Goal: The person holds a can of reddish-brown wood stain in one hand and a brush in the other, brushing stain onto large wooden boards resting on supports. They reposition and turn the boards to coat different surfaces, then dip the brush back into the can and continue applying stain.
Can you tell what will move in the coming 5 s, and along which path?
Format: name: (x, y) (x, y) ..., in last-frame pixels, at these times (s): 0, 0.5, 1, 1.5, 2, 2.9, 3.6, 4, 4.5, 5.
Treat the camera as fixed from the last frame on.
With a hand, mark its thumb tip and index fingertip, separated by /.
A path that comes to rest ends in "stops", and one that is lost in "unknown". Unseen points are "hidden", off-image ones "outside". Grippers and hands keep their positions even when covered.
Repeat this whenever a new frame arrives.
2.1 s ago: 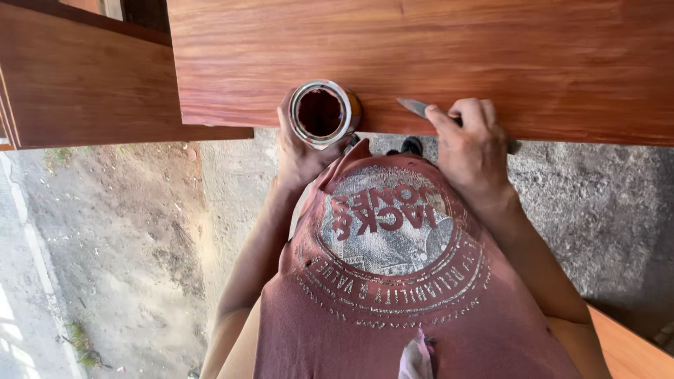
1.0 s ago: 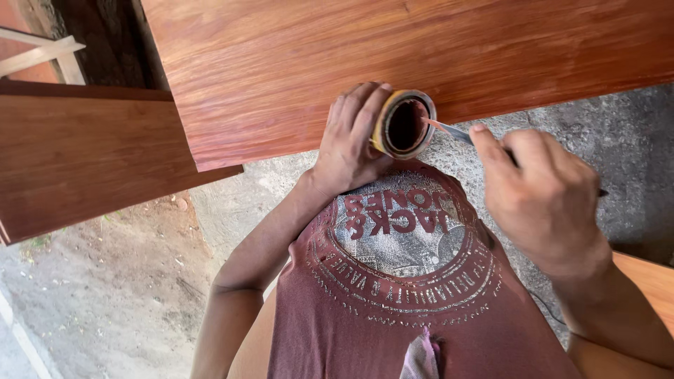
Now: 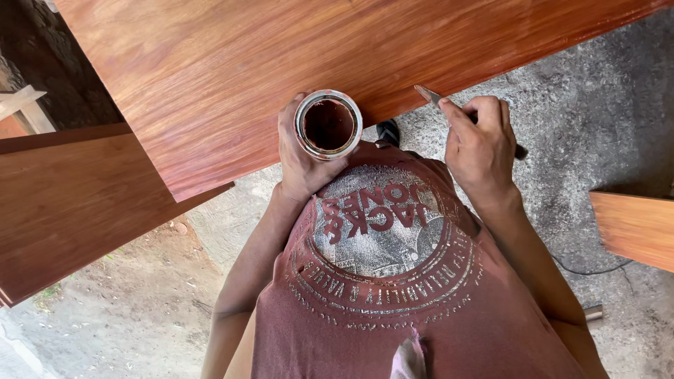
open metal can of wood stain: (329, 124) (329, 124) (322, 127) (310, 128) (304, 126) (367, 105) (345, 103) (348, 103) (346, 107) (340, 111)
small metal knife applicator: (459, 115) (451, 115) (451, 132) (451, 135) (492, 106) (391, 109) (428, 44) (427, 45) (422, 53) (403, 73)
left hand: (354, 147)/(300, 97) (357, 146)/(303, 96) (351, 151)/(299, 98) (339, 153)/(284, 101) (334, 150)/(279, 98) (368, 132)/(349, 65) (366, 130)/(323, 74) (368, 131)/(326, 74) (367, 132)/(323, 77) (361, 140)/(314, 83)
right hand: (451, 119)/(444, 104) (438, 127)/(431, 109) (447, 134)/(438, 113) (453, 137)/(447, 117) (484, 113)/(483, 88) (387, 115)/(387, 103) (420, 46)/(410, 30) (416, 54)/(414, 35) (412, 57)/(402, 42) (398, 80)/(386, 63)

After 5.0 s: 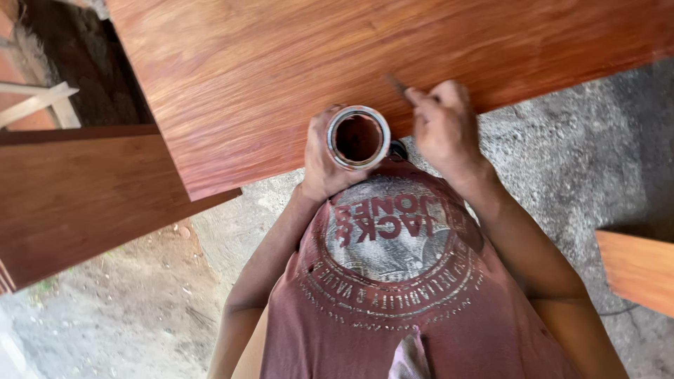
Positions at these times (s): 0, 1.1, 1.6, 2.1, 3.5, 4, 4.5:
open metal can of wood stain: (358, 137) (395, 94) (403, 92) (414, 87) (404, 89) (399, 89) (423, 91)
small metal knife applicator: (420, 106) (548, 126) (543, 120) (509, 130) (554, 107) (612, 98) (561, 134)
left hand: (376, 166)/(336, 110) (406, 133)/(384, 61) (413, 130)/(390, 59) (422, 126)/(402, 57) (415, 126)/(390, 54) (411, 127)/(387, 56) (426, 127)/(408, 52)
right hand: (415, 112)/(405, 96) (534, 134)/(532, 116) (531, 129)/(537, 105) (524, 131)/(521, 112) (557, 119)/(558, 94) (602, 105)/(596, 89) (560, 129)/(558, 112)

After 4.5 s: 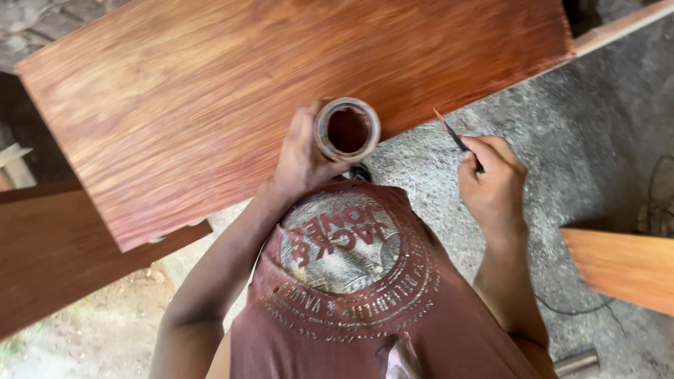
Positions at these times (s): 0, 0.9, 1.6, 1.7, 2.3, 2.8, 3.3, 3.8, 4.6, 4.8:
open metal can of wood stain: (347, 130) (381, 119) (339, 124) (339, 125) (331, 125) (329, 129) (332, 131) (327, 141) (263, 140) (275, 133)
small metal knife applicator: (471, 156) (515, 143) (543, 108) (544, 110) (546, 99) (527, 114) (563, 102) (491, 101) (435, 38) (427, 67)
left hand: (356, 160)/(325, 98) (378, 152)/(359, 88) (360, 157)/(320, 95) (359, 157)/(320, 95) (351, 156)/(316, 97) (351, 159)/(313, 102) (354, 161)/(315, 104) (350, 168)/(299, 119) (304, 152)/(238, 133) (315, 147)/(247, 125)
right hand: (470, 152)/(465, 137) (507, 149)/(510, 133) (538, 116)/(540, 93) (540, 118)/(546, 95) (537, 109)/(537, 89) (532, 114)/(524, 96) (543, 109)/(538, 92) (492, 98)/(486, 84) (431, 37)/(425, 32) (421, 66)/(413, 61)

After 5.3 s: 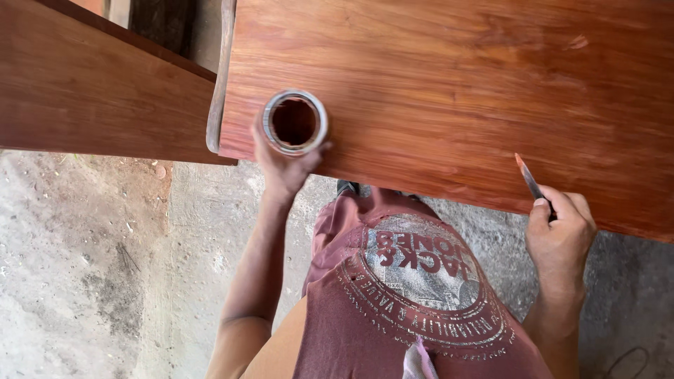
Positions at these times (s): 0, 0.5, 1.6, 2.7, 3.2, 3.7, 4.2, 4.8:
open metal can of wood stain: (294, 122) (296, 135) (333, 122) (332, 118) (328, 117) (329, 116) (332, 116) (306, 123)
small metal knife applicator: (544, 204) (476, 185) (447, 56) (445, 36) (475, 13) (447, 18) (429, 59) (530, 138)
left hand: (328, 147)/(273, 104) (328, 159)/(271, 111) (358, 150)/(302, 99) (357, 146)/(305, 93) (355, 146)/(303, 95) (355, 145)/(301, 94) (356, 145)/(303, 95) (336, 147)/(285, 97)
right hand: (542, 200)/(539, 189) (474, 182)/(471, 169) (443, 55)/(431, 38) (439, 36)/(429, 26) (463, 22)/(455, 9) (442, 23)/(427, 9) (424, 59)/(415, 49) (529, 133)/(528, 119)

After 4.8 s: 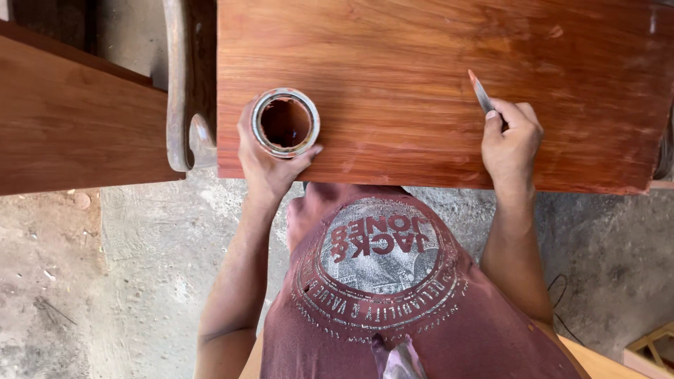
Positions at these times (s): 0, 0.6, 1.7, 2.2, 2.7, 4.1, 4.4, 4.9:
open metal can of wood stain: (285, 123) (264, 125) (412, 134) (397, 131) (395, 135) (388, 128) stops
small metal knife applicator: (495, 118) (474, 144) (533, 186) (576, 151) (566, 163) (533, 193) (521, 196) (516, 192)
left hand: (321, 146)/(259, 97) (304, 150)/(242, 104) (427, 164)/(403, 113) (415, 159)/(385, 109) (412, 162)/(384, 113) (413, 158)/(376, 108) stops
right hand: (493, 114)/(492, 101) (471, 141)/(469, 127) (533, 184)/(535, 169) (575, 152)/(579, 141) (559, 160)/(561, 149) (528, 200)/(530, 182) (526, 199)/(525, 181) (510, 196)/(510, 179)

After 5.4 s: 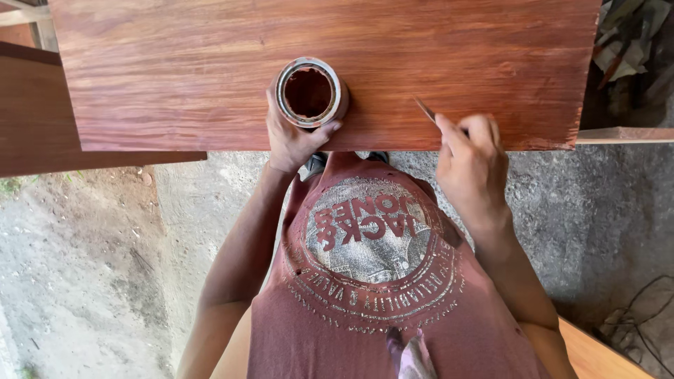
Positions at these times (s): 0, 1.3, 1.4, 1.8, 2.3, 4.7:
open metal can of wood stain: (310, 93) (340, 78) (340, 77) (350, 72) (363, 76) hidden
small metal knife applicator: (451, 133) outside (443, 4) (493, 14) (441, 73) hidden
large reddish-brown wooden board: (326, 55) (326, 55) (326, 55) (326, 55) (326, 55) (325, 16)
left hand: (341, 124)/(292, 72) (364, 113)/(318, 53) (364, 111)/(320, 52) (372, 109)/(322, 48) (383, 111)/(333, 49) (297, 140)/(309, 133)
right hand: (443, 141)/(438, 120) outside (441, 8)/outside (487, 14)/outside (421, 90)/(396, 78) outside

